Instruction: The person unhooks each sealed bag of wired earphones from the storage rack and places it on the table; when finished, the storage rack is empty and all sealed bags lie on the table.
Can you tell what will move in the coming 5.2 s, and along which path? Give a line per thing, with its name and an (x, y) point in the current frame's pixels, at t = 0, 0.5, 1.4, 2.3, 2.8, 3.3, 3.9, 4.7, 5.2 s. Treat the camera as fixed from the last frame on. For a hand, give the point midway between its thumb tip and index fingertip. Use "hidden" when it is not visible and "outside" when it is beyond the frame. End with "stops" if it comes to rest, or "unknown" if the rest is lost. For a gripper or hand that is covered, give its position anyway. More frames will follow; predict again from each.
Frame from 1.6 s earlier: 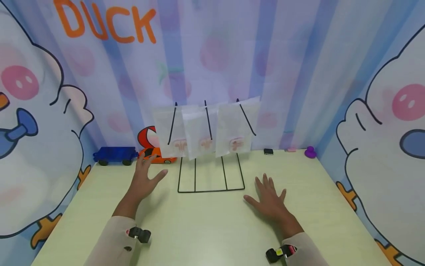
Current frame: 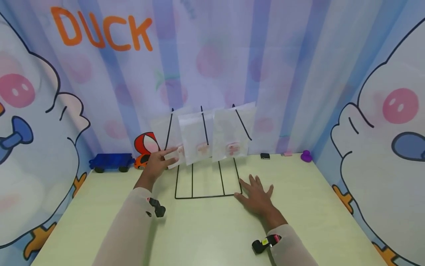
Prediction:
white sealed bag of pink earphones: (168, 138) (168, 140) (166, 150) (163, 170) (161, 178) (159, 184) (152, 188) (150, 195) (150, 198)
left hand: (180, 152) (179, 153) (170, 162) (164, 184) (163, 192) (159, 195) (149, 193) stops

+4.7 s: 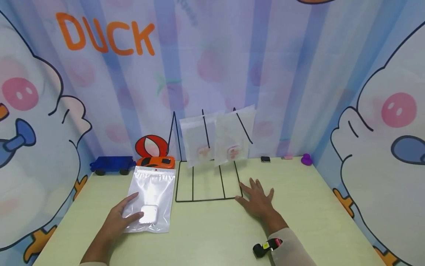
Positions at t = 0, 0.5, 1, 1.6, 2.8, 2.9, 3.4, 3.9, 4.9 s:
white sealed bag of pink earphones: (151, 198) (151, 200) (152, 200) (154, 200) (143, 202) stops
left hand: (147, 196) (148, 198) (145, 203) (147, 198) (189, 168) (190, 166) (199, 161) (204, 159) (198, 164)

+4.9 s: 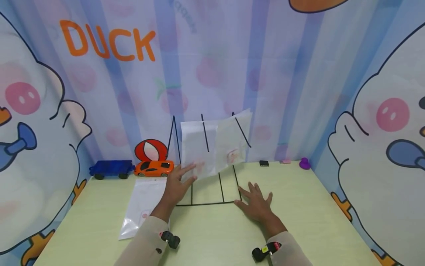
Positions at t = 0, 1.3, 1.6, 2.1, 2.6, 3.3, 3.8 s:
white sealed bag of pink earphones: (200, 149) (198, 162) (199, 163) (199, 168) (200, 174) (201, 180) (201, 184)
left hand: (197, 168) (195, 178) (195, 179) (194, 184) (192, 191) (192, 197) (191, 202)

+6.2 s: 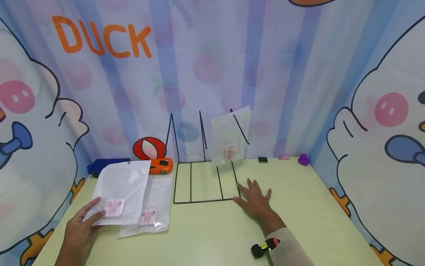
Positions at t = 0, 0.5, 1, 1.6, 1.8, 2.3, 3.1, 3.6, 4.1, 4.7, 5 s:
white sealed bag of pink earphones: (121, 192) (113, 196) (106, 200) (105, 203) stops
left hand: (112, 197) (107, 200) (98, 205) (97, 208) (96, 209) (95, 211) (112, 202) (133, 195) (159, 190) (179, 187) (190, 187)

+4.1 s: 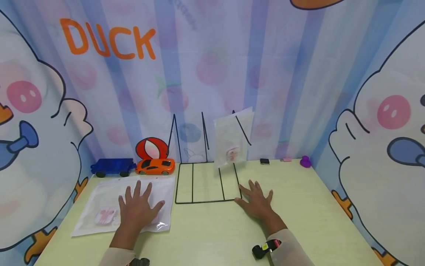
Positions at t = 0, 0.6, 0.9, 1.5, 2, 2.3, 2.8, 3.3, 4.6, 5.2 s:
left hand: (161, 190) (181, 187) (191, 187) (205, 189) stops

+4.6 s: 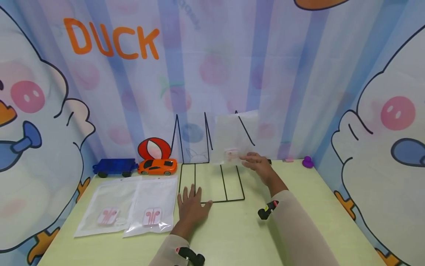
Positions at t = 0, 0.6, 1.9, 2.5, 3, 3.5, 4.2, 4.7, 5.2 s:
white sealed bag of pink earphones: (234, 140) (236, 141) (240, 155) (244, 163) (246, 168) (249, 172) (252, 174) (252, 178) (261, 177)
right hand: (239, 158) (235, 160) (242, 173) (248, 180) (248, 186) (251, 189) (254, 192) (255, 194) (266, 192)

